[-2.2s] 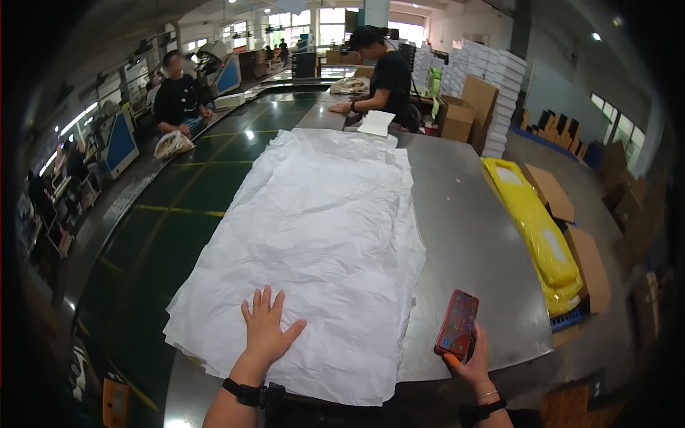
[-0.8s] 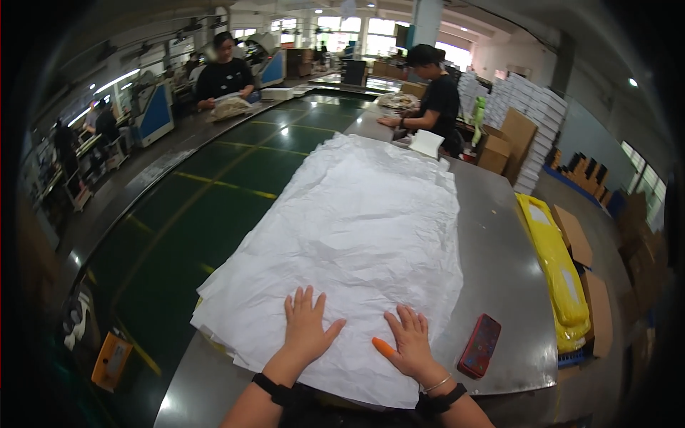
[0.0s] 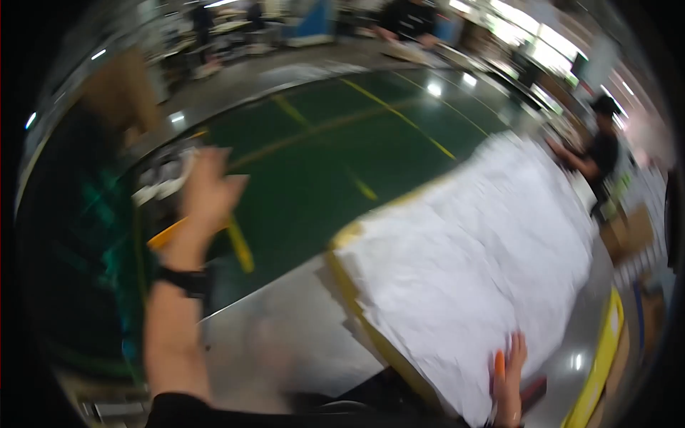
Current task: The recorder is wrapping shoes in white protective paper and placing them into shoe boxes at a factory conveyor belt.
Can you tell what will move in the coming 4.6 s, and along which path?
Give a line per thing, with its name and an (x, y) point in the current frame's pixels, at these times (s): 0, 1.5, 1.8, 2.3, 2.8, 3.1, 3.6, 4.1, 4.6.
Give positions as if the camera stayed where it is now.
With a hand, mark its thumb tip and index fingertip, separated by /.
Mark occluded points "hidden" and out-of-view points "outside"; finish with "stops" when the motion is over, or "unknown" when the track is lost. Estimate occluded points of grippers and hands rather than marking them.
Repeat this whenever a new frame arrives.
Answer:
grey sneaker with white stripes: (177, 171) (529, 255) (526, 241) (496, 250) (496, 250) (469, 245) (476, 253) (501, 240) (454, 293)
white wrapping paper sheet: (471, 267) (483, 289) (477, 225) (462, 233) (465, 232) (440, 228) (462, 249) (495, 241) (449, 270)
left hand: (238, 178)/(225, 158) (502, 248)/(517, 224) (448, 201)/(456, 186) (506, 229)/(530, 203) (496, 262)/(515, 231) (438, 223)/(429, 224) (497, 217)/(477, 209) (494, 245)/(495, 219) (465, 293)/(471, 267)
right hand: (494, 357)/(511, 338) (538, 305)/(548, 303) (570, 176)/(566, 168) (527, 234)/(535, 237) (502, 268)/(509, 237) (500, 275)/(507, 244) (501, 252)/(497, 231) (527, 279)/(506, 276) (503, 285)/(510, 248)

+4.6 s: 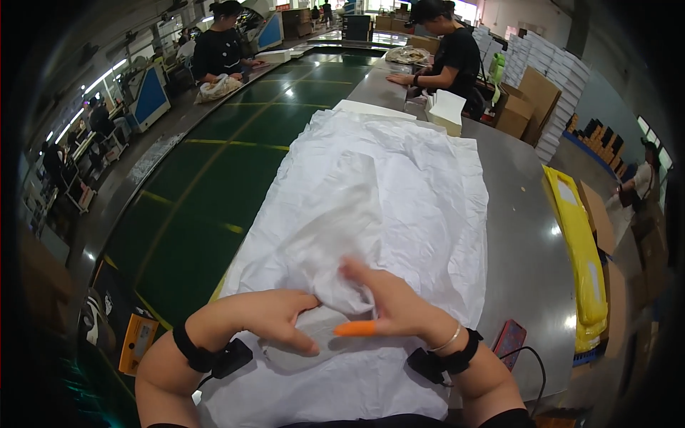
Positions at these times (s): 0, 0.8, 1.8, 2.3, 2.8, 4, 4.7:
grey sneaker with white stripes: (326, 334) (340, 256) (164, 218) (119, 282) (143, 237) stops
grey sneaker with white stripes: (97, 321) (97, 321) (97, 321) (97, 321) (104, 288) (422, 252) (341, 252)
white wrapping paper sheet: (326, 300) (349, 251) (168, 216) (113, 284) (142, 240) stops
white wrapping paper sheet: hidden hidden (363, 264) (363, 264) (363, 264) (349, 242) (325, 250)
left hand: (313, 347)/(325, 304) (317, 290)/(328, 228) (171, 234)/(165, 215) (118, 268)/(113, 279) (105, 297)/(96, 288) (329, 307)/(321, 247) (290, 287)/(274, 238)
right hand: (344, 325)/(347, 267) (399, 209)/(414, 204) (400, 317)/(399, 303) (393, 291)/(394, 273) (435, 381)/(425, 358) (376, 192)/(371, 183) (375, 266)/(364, 233)

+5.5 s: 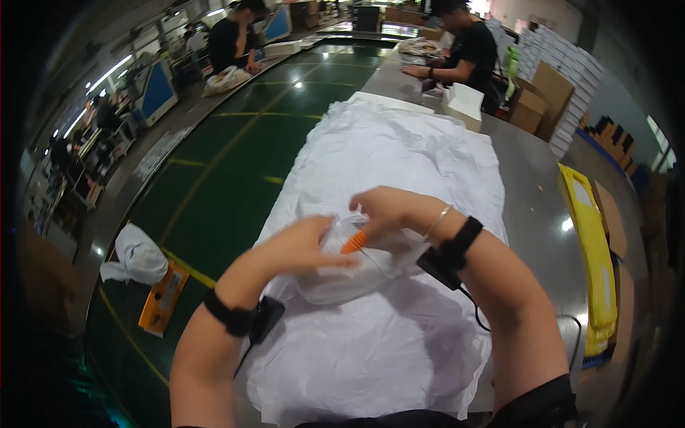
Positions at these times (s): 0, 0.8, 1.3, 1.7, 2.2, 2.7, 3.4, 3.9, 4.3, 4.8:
grey sneaker with white stripes: (353, 267) (341, 338) (357, 261) (328, 258) (111, 271) (123, 258) (134, 238) stops
white wrapping paper sheet: (348, 257) (343, 300) (361, 248) (343, 248) (115, 269) (125, 258) (134, 238) stops
white wrapping paper sheet: hidden hidden hidden (401, 254) (401, 254) (401, 254) (401, 254) (401, 254) (415, 286) (412, 300)
left hand: (352, 253)/(321, 224) (327, 343)/(340, 307) (346, 295)/(340, 215) (329, 285)/(321, 212) (98, 265)/(113, 266) (155, 280)/(138, 266) (308, 360)/(315, 320) (301, 383)/(303, 339) (338, 389)/(334, 349) (322, 367)/(325, 351)
right hand: (356, 249)/(359, 213) (361, 325)/(361, 291) (361, 189)/(368, 172) (391, 310)/(379, 299) (399, 329)/(399, 303) (401, 314)/(399, 290) (439, 293)/(444, 257) (476, 286)/(486, 253) (467, 362)/(471, 352) (470, 383)/(484, 371)

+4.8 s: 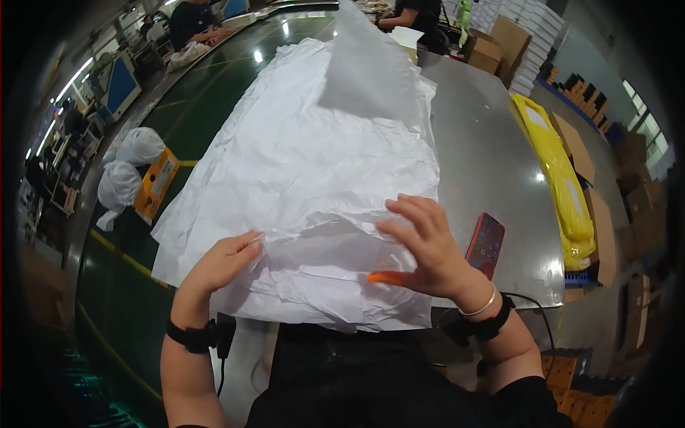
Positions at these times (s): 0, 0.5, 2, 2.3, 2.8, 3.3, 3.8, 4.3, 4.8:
white wrapping paper sheet: (326, 177) (320, 192) (263, 210) (263, 210) (307, 171) (292, 175) stops
left hand: (259, 248)/(266, 241) (265, 286)/(266, 250) (309, 302)/(287, 256) (279, 259)/(251, 222) (281, 265)/(253, 232) (280, 268)/(253, 236) stops
right hand: (387, 245)/(391, 223) (411, 248)/(406, 235) (342, 255)/(340, 216) (337, 256)/(335, 216) (381, 125)/(399, 122) (314, 195)/(332, 164) (314, 197)/(331, 167) (323, 190)/(337, 166) (270, 240)/(257, 259)

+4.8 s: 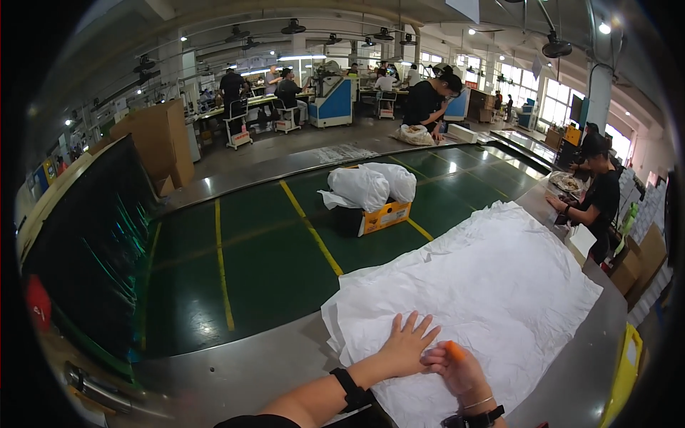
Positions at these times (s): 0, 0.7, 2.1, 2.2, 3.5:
right hand: (459, 340)/(438, 346) (457, 340)/(438, 343) (444, 338)/(428, 341) (441, 340)/(426, 343) (459, 340)/(442, 343)

